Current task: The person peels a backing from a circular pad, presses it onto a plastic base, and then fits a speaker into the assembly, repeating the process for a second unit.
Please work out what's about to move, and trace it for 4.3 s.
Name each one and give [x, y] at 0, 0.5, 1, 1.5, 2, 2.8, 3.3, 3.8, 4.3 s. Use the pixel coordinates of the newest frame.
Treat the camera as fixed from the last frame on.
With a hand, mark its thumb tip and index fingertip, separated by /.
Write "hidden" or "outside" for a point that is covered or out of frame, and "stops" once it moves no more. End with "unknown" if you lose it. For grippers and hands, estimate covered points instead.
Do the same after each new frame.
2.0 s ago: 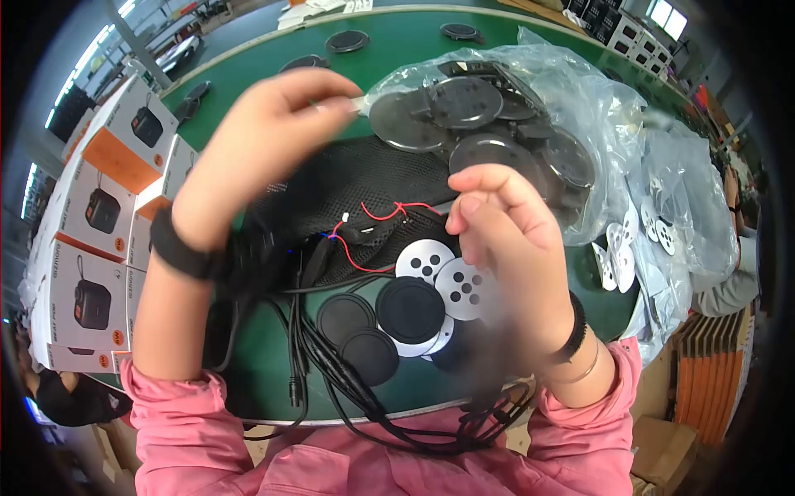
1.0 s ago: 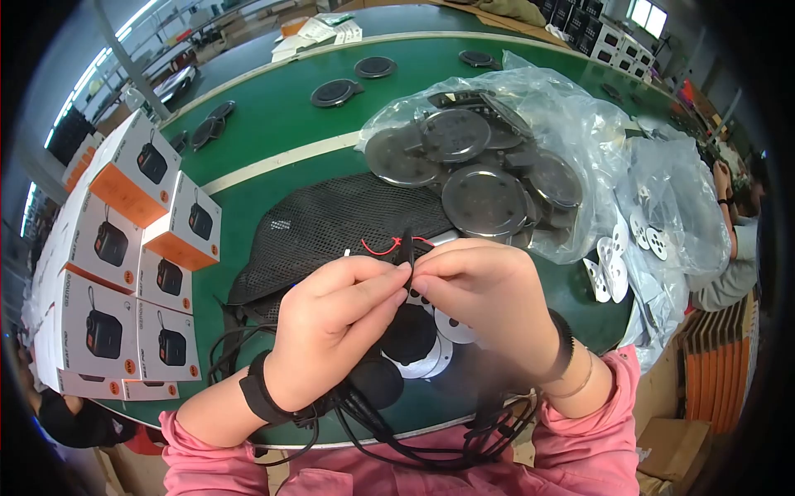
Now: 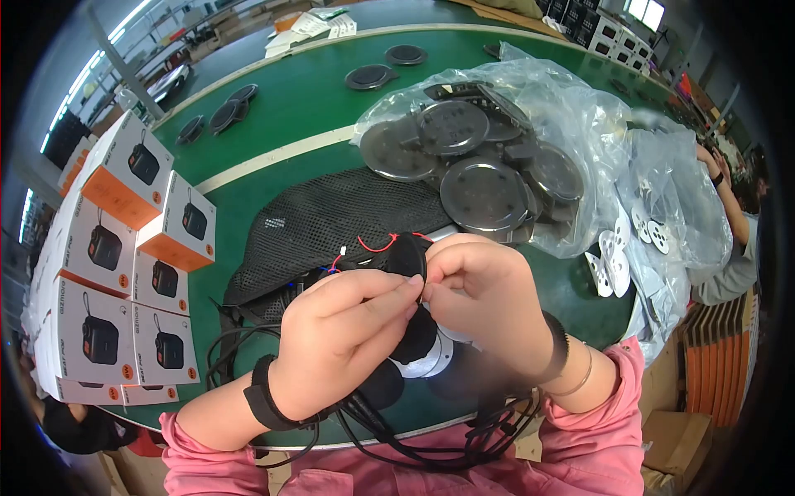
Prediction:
black circular adhesive pad: [406, 264] [409, 281] [397, 276] [439, 346] [441, 313] [589, 335] [667, 340] [651, 347] hidden
white perforated backing paper: hidden [417, 288] [401, 274] [464, 340] [614, 256] stops
translucent dark round plastic base: [484, 195] [484, 195] [484, 195] [484, 195] [484, 195] [484, 195] [488, 197] [443, 222] [344, 309]
left hand: [393, 311]/[414, 286] [399, 314]/[392, 266] [348, 274]/[350, 239] [400, 352]/[403, 301] [384, 305]/[389, 268] [492, 291]/[511, 258] [453, 203]/[444, 162] [389, 206]/[400, 185] [313, 256]/[323, 201]
right hand: [425, 294]/[425, 284] [427, 303]/[428, 293] [507, 246]/[486, 248] [466, 385]/[488, 367] [648, 271]/[652, 269] [629, 366]/[628, 348] [672, 345]/[656, 328] [668, 342]/[646, 315] [423, 294]/[408, 286]

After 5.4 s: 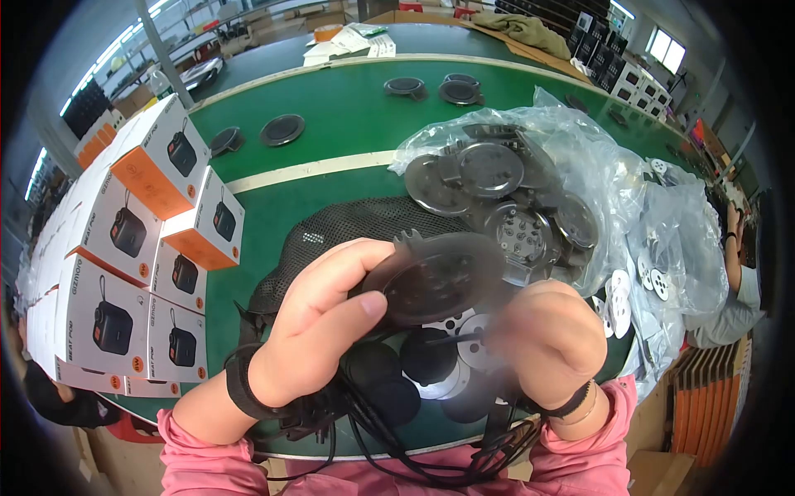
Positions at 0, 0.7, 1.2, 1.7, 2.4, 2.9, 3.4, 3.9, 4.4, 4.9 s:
black circular adhesive pad: [457, 339] [428, 344] [430, 345] [433, 344] [436, 335] [434, 330] [431, 324] [425, 326] [435, 310] [447, 305]
translucent dark round plastic base: [435, 279] [420, 324] [425, 330] [429, 327] [429, 326] [427, 320] [424, 313] [424, 320] [434, 303] [444, 298]
left hand: [378, 299]/[408, 261] [401, 369]/[436, 308] [419, 369]/[438, 316] [424, 364]/[441, 318] [421, 354]/[426, 323] [428, 340]/[430, 315] [417, 323]/[414, 302] [385, 292]/[419, 284] [379, 306]/[422, 265] [388, 313]/[420, 256]
right hand: [484, 343]/[501, 306] [488, 360]/[480, 345] [490, 370]/[481, 351] [492, 370]/[479, 351] [485, 365]/[477, 341] [481, 356]/[474, 334] [456, 338]/[462, 323] [462, 314]/[471, 301] [492, 291]/[489, 266] [493, 294]/[494, 251]

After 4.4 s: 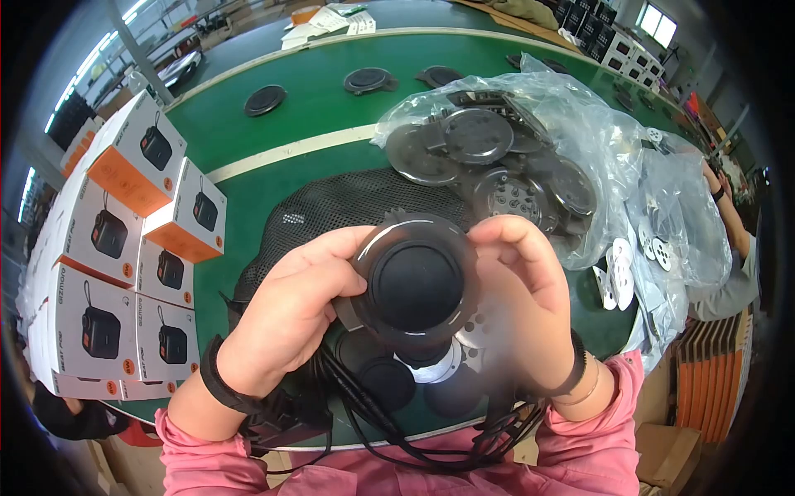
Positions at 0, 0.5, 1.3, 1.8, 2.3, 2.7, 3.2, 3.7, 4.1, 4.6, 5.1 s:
black circular adhesive pad: [415, 286] [421, 281] [428, 276] [420, 263] [352, 93] [538, 51] stops
translucent dark round plastic base: [415, 279] [421, 273] [428, 269] [420, 259] [352, 97] [541, 53] stops
black circular adhesive pad: hidden [480, 321] [480, 321] [480, 321] [480, 321] [480, 321] [480, 321] [480, 321] [468, 269] [470, 220] [462, 222]
white perforated backing paper: hidden [480, 321] [480, 321] [480, 321] [480, 321] [480, 321] [480, 321] [480, 321] [469, 269] [475, 219] [469, 222]
left hand: [358, 285]/[405, 238] [369, 293]/[402, 229] [376, 300]/[413, 231] [365, 271]/[397, 214] [301, 126]/[311, 119] [274, 108]/[264, 121] [427, 228]/[436, 209] [464, 327]/[459, 291] [465, 288]/[452, 278] [451, 271]/[460, 246] [444, 267]/[457, 242]
right hand: [484, 263]/[479, 235] [485, 266]/[484, 219] [471, 277]/[488, 224] [485, 268]/[474, 219] [485, 263]/[484, 207] [490, 265]/[484, 209] [523, 237]/[505, 203] [531, 228]/[511, 200] [494, 260]/[499, 240] [481, 265]/[485, 245] [475, 264]/[476, 247]

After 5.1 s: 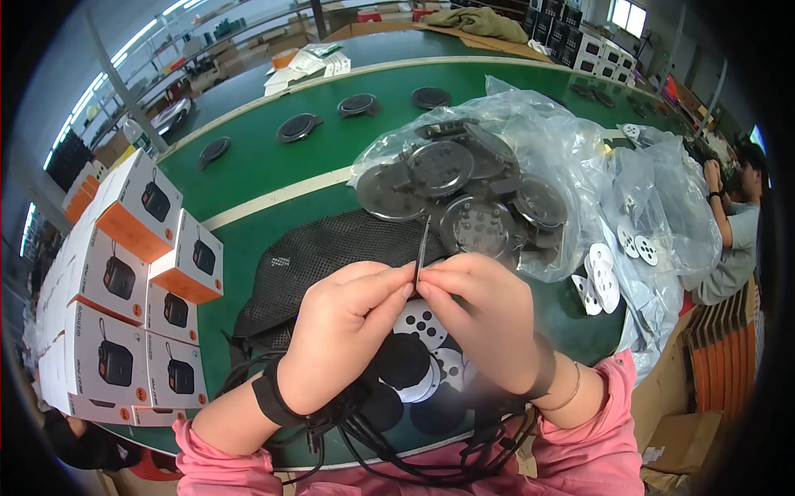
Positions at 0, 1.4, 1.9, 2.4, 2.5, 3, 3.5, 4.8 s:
black circular adhesive pad: [421, 253] [425, 301] [446, 307] [462, 341] [461, 375] [598, 183] [593, 229] hidden
white perforated backing paper: [422, 253] [454, 291] [630, 248] [618, 271] stops
translucent dark round plastic base: [391, 192] [391, 192] [391, 192] [391, 192] [391, 192] [391, 192] [368, 230] [362, 314]
left hand: [403, 295]/[412, 272] [406, 313]/[414, 301] [410, 307]/[424, 305] [414, 321]/[438, 321] [426, 348]/[449, 348] [360, 175]/[346, 164] [334, 199]/[339, 212] [242, 243]/[330, 242]
right hand: [430, 289]/[427, 274] [463, 336]/[476, 326] [633, 270]/[633, 271] [526, 331]/[522, 302] [494, 349]/[483, 311] [623, 175]/[598, 173] [594, 188]/[576, 182] [419, 315]/[401, 302]

